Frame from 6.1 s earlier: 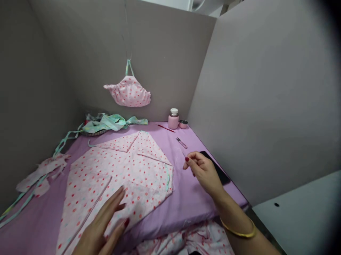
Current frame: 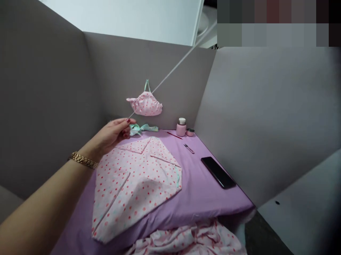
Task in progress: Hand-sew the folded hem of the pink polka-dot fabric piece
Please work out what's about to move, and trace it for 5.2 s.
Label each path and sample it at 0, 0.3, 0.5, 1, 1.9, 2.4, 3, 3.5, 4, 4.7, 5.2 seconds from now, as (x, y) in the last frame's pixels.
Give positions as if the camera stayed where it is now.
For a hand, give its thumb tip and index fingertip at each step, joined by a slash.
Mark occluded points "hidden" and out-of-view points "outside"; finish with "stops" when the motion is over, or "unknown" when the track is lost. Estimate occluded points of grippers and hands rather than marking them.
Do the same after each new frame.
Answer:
sewing needle with white thread: hidden hidden hidden hidden (167, 188) (168, 186) (167, 187) (167, 186) (167, 186) (166, 186) (171, 180)
left hand: (131, 121)/(135, 123) (110, 135)/(112, 135) (132, 134)/(132, 136) (168, 132)/(167, 131) (129, 214)/(135, 205) (114, 223)/(120, 227) (126, 214)/(125, 222) (129, 218)/(121, 225) (115, 233)/(111, 235) (110, 229)/(106, 241) unknown

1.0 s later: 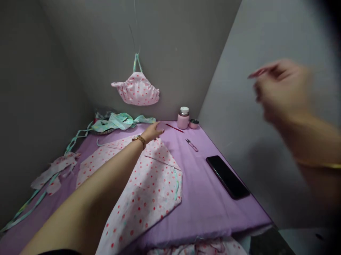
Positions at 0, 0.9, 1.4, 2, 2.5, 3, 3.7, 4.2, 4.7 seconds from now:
pink polka-dot fabric piece: (140, 178) (134, 180) (133, 182) (134, 180) (134, 180) (134, 181) (132, 182) (131, 181) (129, 183)
sewing needle with white thread: hidden (163, 200) (163, 199) (163, 200) (163, 198) (163, 198) (162, 198) (168, 191) (161, 194)
left hand: (165, 128)/(164, 125) (108, 246)/(120, 229) (91, 254)/outside (106, 244)/outside (108, 252)/outside outside outside unknown

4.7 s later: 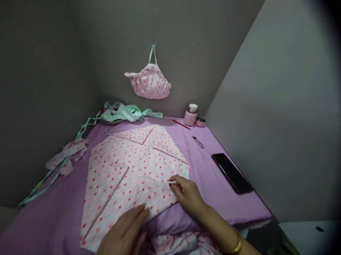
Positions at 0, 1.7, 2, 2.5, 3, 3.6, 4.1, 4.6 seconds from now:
pink polka-dot fabric piece: (137, 172) (139, 173) (139, 173) (140, 171) (141, 168) stops
sewing needle with white thread: (171, 183) (171, 186) (160, 190) stops
left hand: (140, 234)/(145, 215) (134, 202)/(133, 203) (151, 216)/(155, 197) (150, 193)/(151, 176) (143, 178)/(145, 178) (142, 176)/(144, 178) stops
right hand: (174, 185)/(170, 184) (172, 188)/(168, 187) (164, 191)/(158, 190) (166, 189)/(160, 190) stops

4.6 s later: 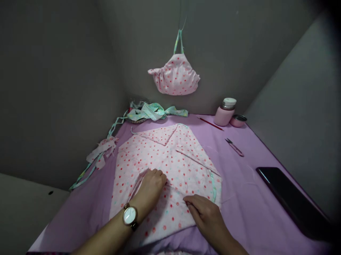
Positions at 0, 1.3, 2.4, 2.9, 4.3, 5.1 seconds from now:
pink polka-dot fabric piece: (164, 172) (163, 175) (161, 176) (162, 181) (160, 181) (163, 179)
sewing needle with white thread: (185, 200) (185, 201) (184, 199) (195, 196) (191, 220) (191, 214)
left hand: (165, 180)/(164, 185) (139, 181)/(138, 166) (140, 161)/(132, 150) (187, 234)/(186, 201) (181, 217)/(179, 219) (186, 215)/(184, 214)
right hand: (191, 204)/(184, 203) (191, 204)/(183, 202) (190, 203)/(183, 203) (196, 197)/(191, 194) (197, 220)/(190, 218) (201, 216)/(192, 222)

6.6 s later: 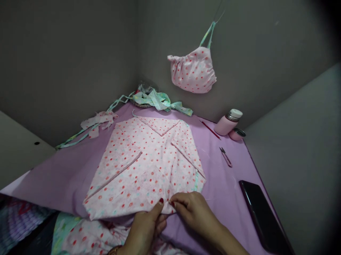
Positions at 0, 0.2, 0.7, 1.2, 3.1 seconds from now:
left hand: (165, 201)/(165, 201) (165, 202)/(164, 202) (165, 202)/(167, 209) (164, 203)/(166, 208) (164, 202)/(159, 209)

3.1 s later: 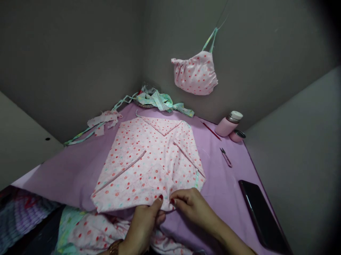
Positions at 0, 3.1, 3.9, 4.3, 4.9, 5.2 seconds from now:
sewing needle with white thread: (170, 200) (183, 204) hidden hidden (164, 206) (164, 215)
left hand: (167, 197)/(162, 204) (163, 201)/(163, 199) (163, 201)/(162, 196) (163, 201)/(162, 196) (163, 201)/(167, 204) (164, 201)/(164, 206)
right hand: (174, 201)/(171, 209) (194, 210)/(191, 206) unknown

